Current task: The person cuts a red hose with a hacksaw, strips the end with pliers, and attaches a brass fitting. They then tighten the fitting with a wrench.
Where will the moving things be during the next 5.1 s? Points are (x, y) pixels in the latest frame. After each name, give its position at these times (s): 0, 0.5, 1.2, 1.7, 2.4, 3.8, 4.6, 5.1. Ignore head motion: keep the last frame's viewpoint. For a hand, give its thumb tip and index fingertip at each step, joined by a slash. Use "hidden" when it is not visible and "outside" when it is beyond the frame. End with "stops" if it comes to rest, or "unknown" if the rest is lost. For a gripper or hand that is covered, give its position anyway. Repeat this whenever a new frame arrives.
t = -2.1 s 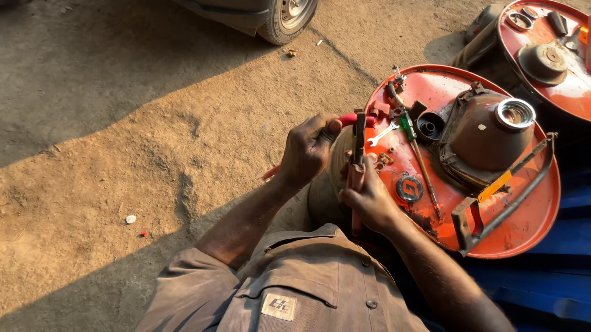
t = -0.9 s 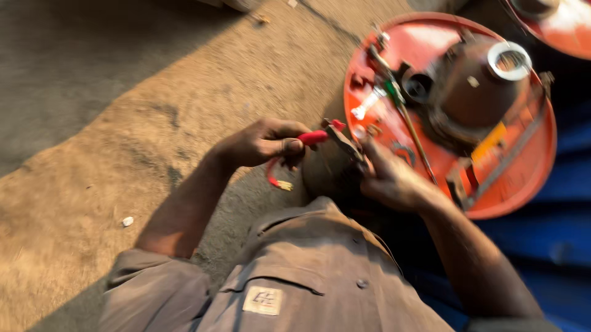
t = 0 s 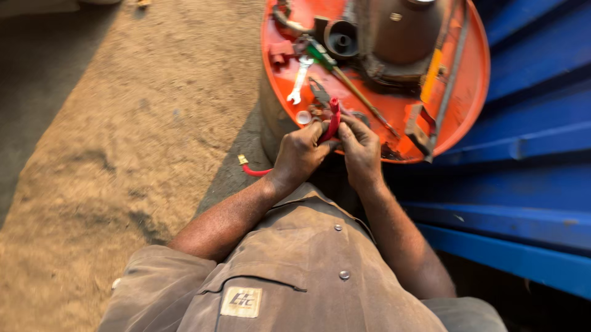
red hose-like cable: (330, 132) (361, 206) (368, 196) (365, 193) (382, 156) (379, 156) (371, 208) (366, 208)
hacksaw with yellow blade: (441, 78) (437, 87) (433, 105) (448, 152) (441, 157) (445, 152) (445, 158) (440, 164)
left hand: (336, 140)/(332, 126) (393, 147)/(408, 137) (387, 123)/(382, 116) (345, 191)/(342, 184) (349, 189)/(344, 185) (365, 179)/(358, 177) (364, 186)/(357, 185) (341, 203)/(338, 203)
right hand: (341, 125)/(334, 115) (422, 179)/(412, 177) (391, 155)/(387, 158) (387, 153)/(383, 155) (379, 156)/(380, 156) (375, 156)/(377, 158) (391, 154)/(385, 149) (385, 157)/(374, 159)

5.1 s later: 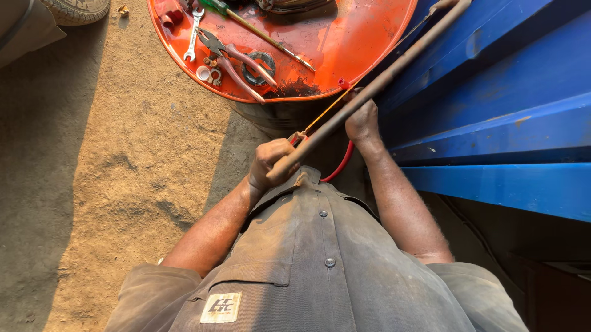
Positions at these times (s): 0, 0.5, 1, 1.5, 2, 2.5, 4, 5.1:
red hose-like cable: (347, 155) (345, 85) (354, 80) (353, 154) (341, 79) (346, 153) (262, 111) (145, 141)
red-handled pliers: (232, 61) (232, 61) (232, 61) (232, 61) (232, 61) (232, 61) (301, 52) (275, 141)
hacksaw with yellow blade: (369, 90) (336, 112) (320, 114) (307, 126) (297, 88) outside (303, 15) (303, 15)
left hand: (300, 157)/(295, 158) (282, 190)/(278, 185) (295, 171)/(293, 168) (282, 171)/(279, 171) (308, 137)/(300, 134) (327, 63)/(318, 64) (266, 124)/(271, 112) (213, 142)/(212, 128)
right hand: (357, 92)/(347, 97) (347, 93)/(351, 91) (359, 88)/(359, 86) (360, 79)/(353, 85) (347, 92)/(353, 87) (343, 91)/(350, 89) (306, 61)/(324, 59) (308, 157)/(277, 130)

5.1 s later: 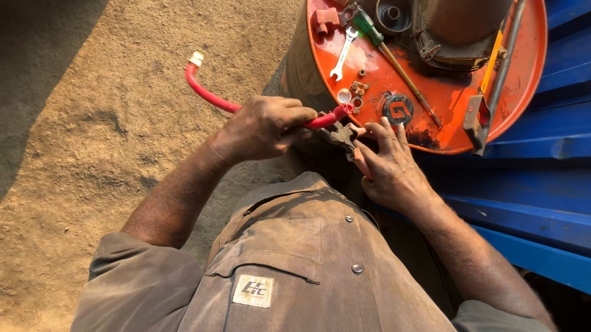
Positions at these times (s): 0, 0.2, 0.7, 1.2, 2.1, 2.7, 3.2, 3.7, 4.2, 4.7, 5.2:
red hose-like cable: (242, 110) (239, 112) (286, 104) (264, 109) (253, 158) (308, 133) (318, 147) (316, 152) (385, 159) (396, 150) (382, 148)
red-handled pliers: (356, 150) (358, 147) (342, 146) (305, 127) (408, 103) (409, 98) stops
brass fitting: (357, 95) (357, 95) (357, 95) (357, 95) (357, 95) (357, 95) (357, 95) (357, 95) (357, 95) (416, 77) (412, 102)
left hand: (305, 133)/(313, 120) (299, 136)/(309, 121) (307, 119)/(297, 104) (257, 66)/(260, 51) (263, 121)/(272, 130) (310, 93)/(317, 96) (309, 97)/(329, 107) (326, 102)/(323, 122) (356, 111)/(347, 88) (353, 101)/(355, 99) (344, 124)/(353, 122)
right hand: (368, 173)/(353, 141) (367, 174)/(348, 138) (358, 141)/(334, 135) (315, 180)/(285, 146) (411, 124)/(417, 104) (308, 147)/(302, 158) (325, 151)/(312, 166) (323, 160)/(314, 173) (373, 155)/(371, 158) (380, 139)/(378, 132) (367, 142)/(361, 147)

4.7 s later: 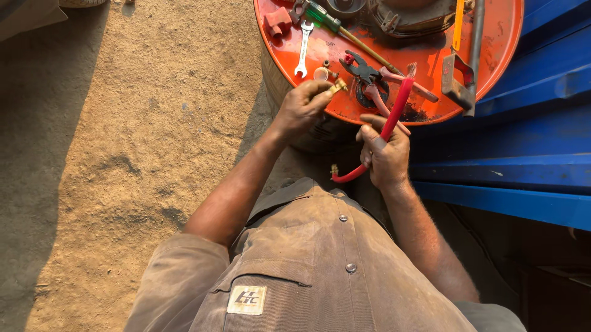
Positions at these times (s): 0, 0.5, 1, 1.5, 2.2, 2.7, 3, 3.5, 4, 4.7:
red hose-like cable: (385, 134) (368, 136) (361, 144) (364, 146) (358, 143) (356, 149) (353, 151) (358, 139) (363, 139) (366, 141)
brass fitting: (337, 88) (330, 132) (322, 137) (315, 139) (318, 138) (316, 137) (317, 135) (328, 134) stops
left hand: (329, 94)/(332, 90) (321, 123)/(331, 118) (317, 124)/(326, 121) (313, 125)/(322, 123) (311, 125)/(321, 123) (309, 123)/(319, 122) (309, 124)/(318, 122) (317, 129)/(325, 128) stops
right hand: (365, 127)/(362, 120) (350, 135)/(347, 140) (340, 142)/(336, 147) (344, 149)/(336, 144) (341, 141)/(333, 148) (337, 150)/(330, 142) (337, 151)/(328, 142) (341, 136)/(335, 144) (340, 142)/(337, 136) (344, 140)/(341, 136)

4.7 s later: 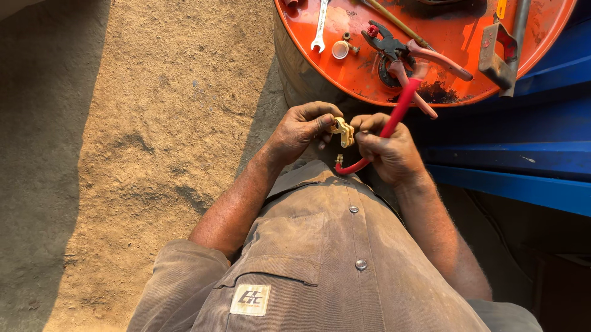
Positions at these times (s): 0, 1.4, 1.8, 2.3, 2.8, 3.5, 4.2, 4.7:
red hose-like cable: (386, 131) (375, 140) (375, 130) (385, 135) (430, 101) (407, 94) (379, 104) (329, 124)
brass fitting: (344, 131) (342, 130) (345, 130) (346, 132) (384, 109) (363, 90) (390, 50) (422, 39)
left hand: (331, 117)/(340, 115) (328, 114)/(337, 113) (331, 117)/(340, 116) (331, 116)/(340, 117) (364, 105)/(374, 103) (343, 82)/(353, 78) (378, 128)/(375, 98) (330, 142)/(328, 121)
right hand: (362, 130)/(358, 124) (357, 138)/(349, 135) (360, 128)/(351, 144) (363, 138)/(353, 137) (401, 107)/(390, 112) (380, 99)/(371, 95) (396, 63)/(392, 56) (430, 46)/(420, 40)

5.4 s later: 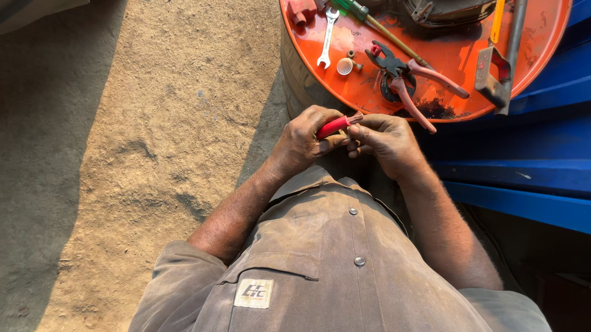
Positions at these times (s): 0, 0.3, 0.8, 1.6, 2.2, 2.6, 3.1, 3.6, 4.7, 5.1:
red hose-like cable: (328, 129) (329, 132) (323, 141) (330, 166) (326, 159) (326, 161) (318, 167) (270, 158) (323, 180) (293, 167)
brass fitting: (347, 135) (350, 135) (352, 145) (348, 179) (341, 173) (343, 175) (346, 174) (348, 176) (343, 179) (365, 163)
left hand: (346, 141)/(342, 116) (347, 144)/(342, 122) (342, 152)/(333, 130) (335, 173)/(339, 170) (333, 163)/(335, 162) (333, 167)/(343, 152) (329, 178)/(331, 161) (329, 184)/(331, 166) (336, 188)/(334, 174) (355, 178)/(358, 157)
right hand: (353, 128)/(347, 124) (353, 136)/(346, 126) (366, 136)/(352, 133) (351, 165)/(342, 167) (349, 172)/(342, 159) (349, 171)/(350, 158) (346, 174)/(346, 162) (346, 180)/(343, 166) (348, 177)/(343, 170) (367, 160)/(372, 140)

